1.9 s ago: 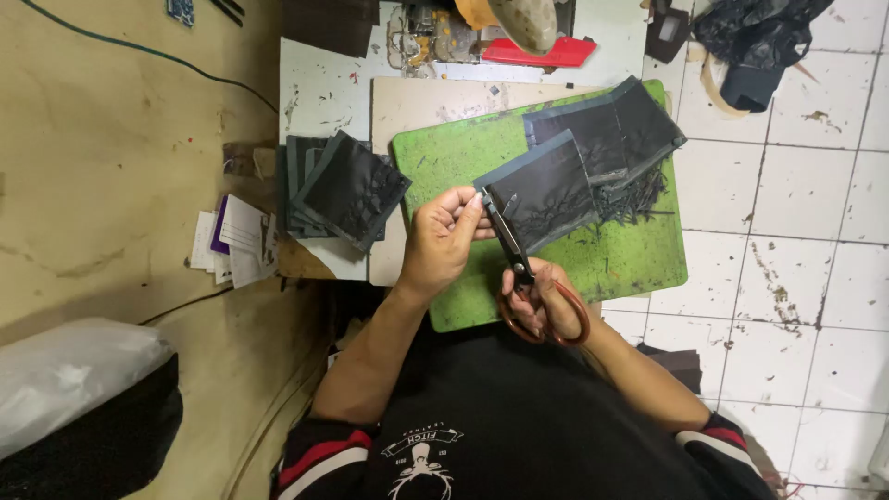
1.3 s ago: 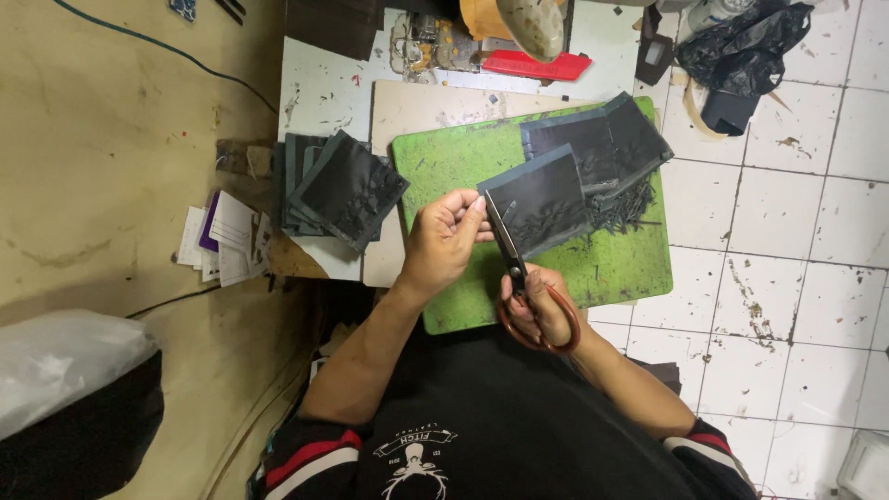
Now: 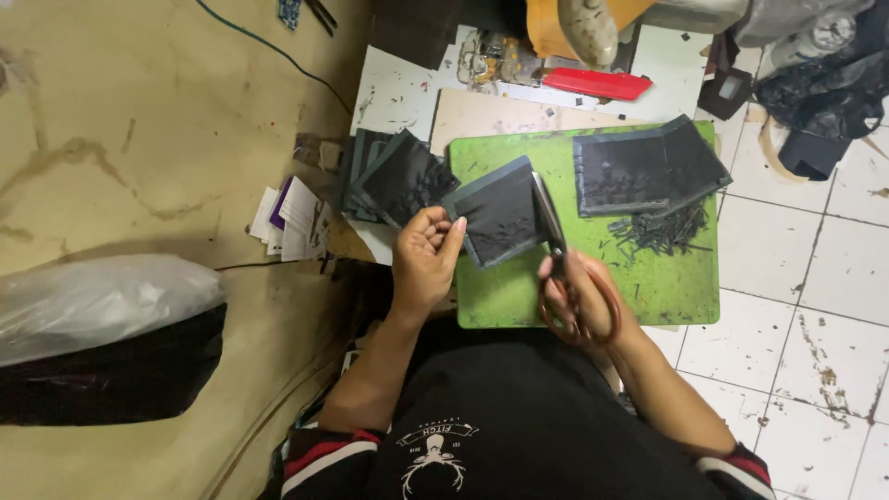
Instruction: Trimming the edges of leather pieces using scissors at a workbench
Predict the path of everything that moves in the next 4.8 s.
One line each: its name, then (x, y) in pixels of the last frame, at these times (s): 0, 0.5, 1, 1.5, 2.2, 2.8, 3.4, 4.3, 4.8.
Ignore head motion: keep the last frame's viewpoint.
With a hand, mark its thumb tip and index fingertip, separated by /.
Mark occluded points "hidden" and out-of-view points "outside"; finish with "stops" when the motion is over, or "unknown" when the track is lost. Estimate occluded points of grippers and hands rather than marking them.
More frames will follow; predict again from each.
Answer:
large scissors with red-brown handles: (560, 254) (612, 277) (639, 255) (661, 252) (672, 202) (649, 190) (595, 206) (564, 230) (576, 220)
black leather panel with grey edges: (496, 211) (426, 186) (410, 183) stops
black leather panel with grey edges: (625, 171) (625, 171) (625, 171) (630, 161) (583, 209) (564, 207) (547, 201) stops
left hand: (460, 225)/(455, 216) (450, 229)/(422, 173) (570, 198)/(568, 155) (597, 179)/(592, 148) (531, 192)/(519, 165) (512, 232)/(511, 210) (513, 226)/(514, 211) (530, 232)/(535, 221) (532, 233)/(534, 225)
right hand: (574, 249)/(541, 268) (576, 294)/(607, 274) (614, 263)/(644, 251) (642, 261)/(663, 254) (626, 207)/(647, 199) (607, 195)/(629, 186) (557, 206)/(585, 193) (537, 232)/(552, 219) (549, 229)/(564, 215)

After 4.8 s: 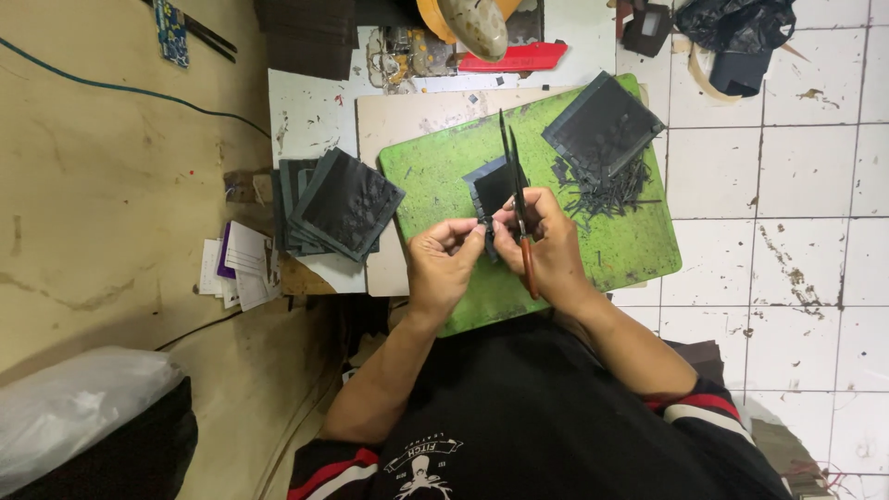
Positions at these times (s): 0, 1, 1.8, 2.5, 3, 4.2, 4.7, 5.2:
large scissors with red-brown handles: (521, 208) (517, 217) (520, 217) (514, 219) (512, 222) (514, 208) (503, 216) (513, 209)

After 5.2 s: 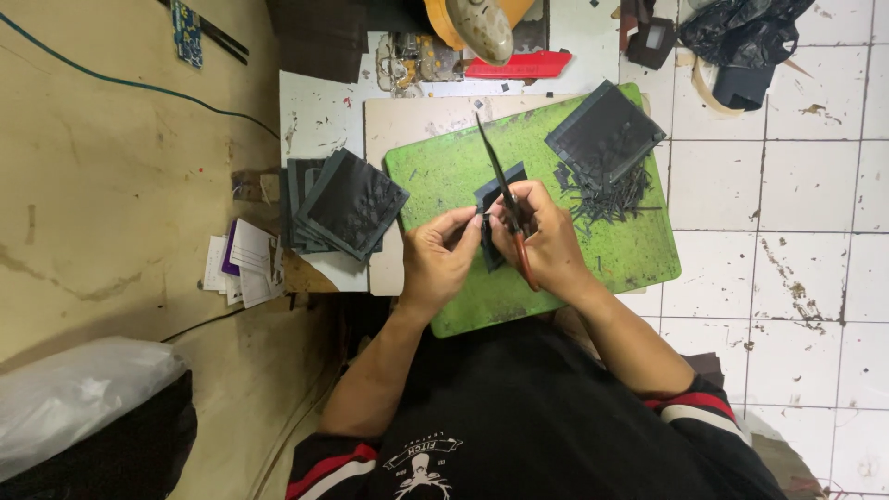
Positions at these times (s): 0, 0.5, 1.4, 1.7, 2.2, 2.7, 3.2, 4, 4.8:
large scissors with red-brown handles: (514, 211) (511, 213) (525, 204) (524, 203) (505, 215) (541, 227) (514, 292) (510, 287) (509, 282)
black leather panel with grey edges: (500, 199) (501, 201) (498, 210) (499, 207) (511, 191) (491, 189) (507, 182) (514, 187) (517, 185)
left hand: (479, 221)/(483, 209) (479, 223)/(490, 210) (479, 211)/(487, 209) (477, 209)/(485, 204) (479, 208)/(486, 201) (440, 192)/(448, 188) (442, 190)/(448, 188) (450, 191)/(456, 190) (449, 193)/(455, 190)
right hand: (490, 220)/(495, 204) (489, 217)/(501, 203) (495, 215)/(510, 200) (489, 218)/(506, 199) (494, 218)/(500, 202) (520, 235)/(511, 237) (547, 286)/(499, 311) (543, 278)/(492, 302) (534, 279)/(490, 296)

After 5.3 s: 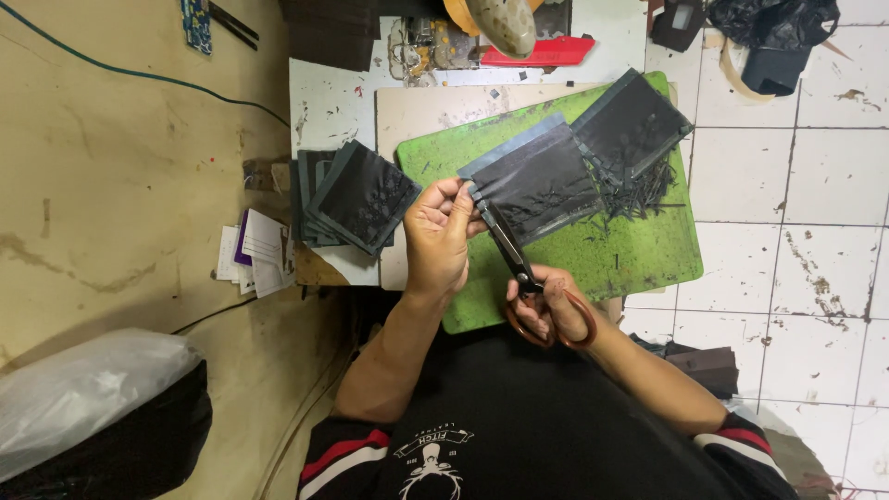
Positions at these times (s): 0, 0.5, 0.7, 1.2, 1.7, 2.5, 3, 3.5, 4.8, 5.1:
large scissors with red-brown handles: (528, 279) (528, 280) (523, 278) (519, 278) (521, 273) (523, 273) (522, 271) (521, 268) (616, 187) (589, 176)
black leather panel with grey edges: (533, 181) (531, 181) (530, 182) (526, 181) (531, 184) (532, 186) (540, 191) (542, 191) (520, 203) (508, 204)
left hand: (461, 189)/(469, 186) (461, 192)/(469, 189) (463, 188)/(471, 186) (462, 188)/(472, 185) (471, 190)/(479, 189) (471, 192)/(479, 191) (477, 197)/(487, 198) (477, 198)/(489, 197) (460, 201)/(471, 199) (440, 202)/(454, 201)
right hand: (556, 277)/(510, 296) (551, 279)/(511, 299) (544, 283)/(506, 299) (539, 276)/(504, 297) (549, 266)/(501, 291) (543, 266)/(506, 292) (543, 265)/(502, 290) (544, 262)/(505, 290) (577, 197)/(586, 191) (542, 199)/(564, 179)

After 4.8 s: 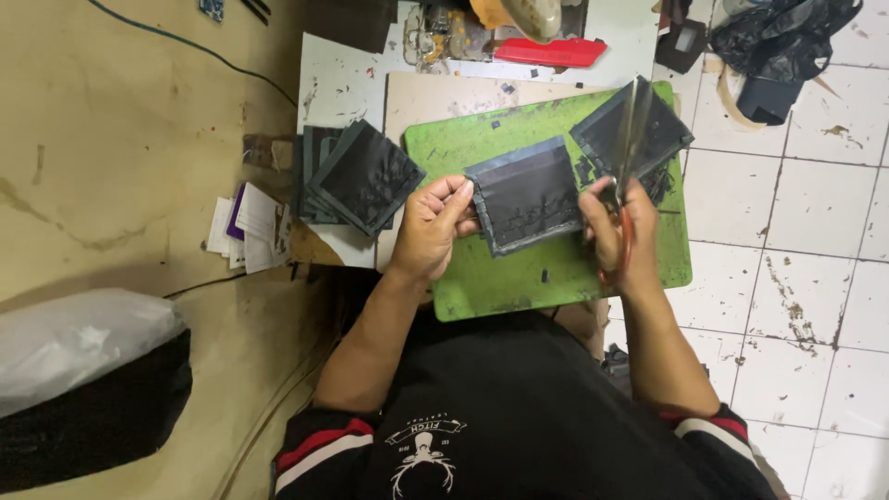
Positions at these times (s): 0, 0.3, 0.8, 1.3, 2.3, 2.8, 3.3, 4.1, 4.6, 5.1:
large scissors with red-brown handles: (621, 187) (596, 175) (581, 229) (619, 213) (682, 136) (768, 128) (787, 129) (757, 147) (736, 154) (775, 158)
black leather panel with grey edges: (526, 196) (516, 194) (380, 180) (370, 160) stops
black leather panel with grey edges: (633, 132) (633, 132) (633, 132) (633, 132) (594, 144) (653, 119) (676, 117) (653, 132) (633, 142) (667, 138)
left hand: (468, 189)/(478, 189) (448, 188)/(461, 189) (401, 215)/(344, 169) (531, 164)/(526, 136) (524, 209)/(495, 164) (598, 219)/(616, 200) (599, 195)/(611, 165) (576, 187)/(575, 187) (598, 177)/(599, 169) (581, 218)/(597, 209)
right hand: (583, 194)/(591, 190) (549, 193)/(571, 176) (550, 260)/(575, 227) (600, 221)/(622, 199) (636, 150)/(659, 128) (712, 126)/(744, 121) (734, 124)/(766, 123) (705, 139)/(736, 137) (690, 151)/(720, 147) (729, 149)/(758, 148)

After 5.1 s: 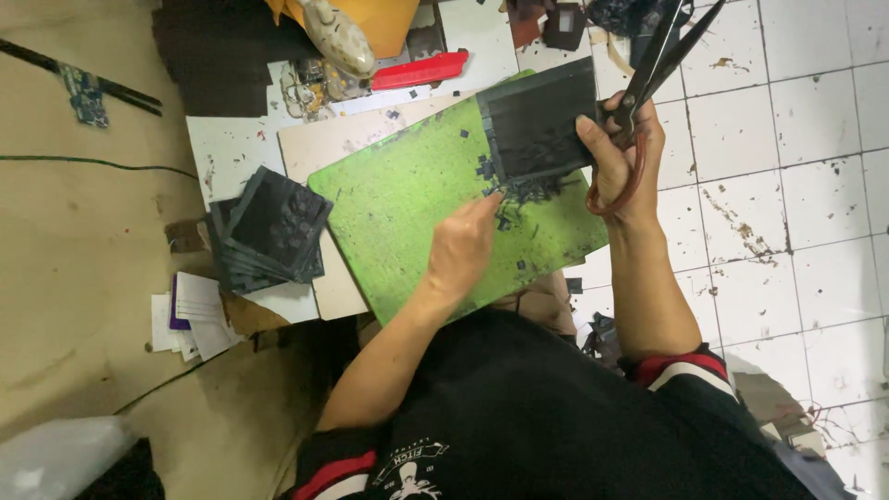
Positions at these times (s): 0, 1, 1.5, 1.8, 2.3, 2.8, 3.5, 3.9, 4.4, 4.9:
large scissors with red-brown handles: (625, 114) (630, 103) (628, 95) (634, 91) (646, 89) (651, 83) (631, 89) (624, 97) (628, 100) (630, 109)
black leather panel with grey edges: (540, 121) (547, 108) (545, 106) (549, 103) (559, 99) (566, 92) (549, 101) (544, 108) (547, 111) (545, 120)
left hand: (488, 214)/(500, 202) (508, 196)/(512, 191) (401, 119)/(397, 112) (405, 116)/(412, 114) (439, 105)/(454, 104) (487, 141)/(498, 130) (407, 99)/(415, 101) (405, 86)/(417, 96) (437, 94)/(443, 103) (493, 177)/(502, 168)
right hand: (586, 117)/(610, 109) (592, 105)/(617, 96) (591, 103)/(614, 94) (593, 99)/(617, 91) (604, 94)/(628, 86) (607, 88)/(635, 79) (594, 97)/(617, 89) (589, 104)/(612, 95) (592, 105)/(615, 98) (592, 112)/(615, 104)

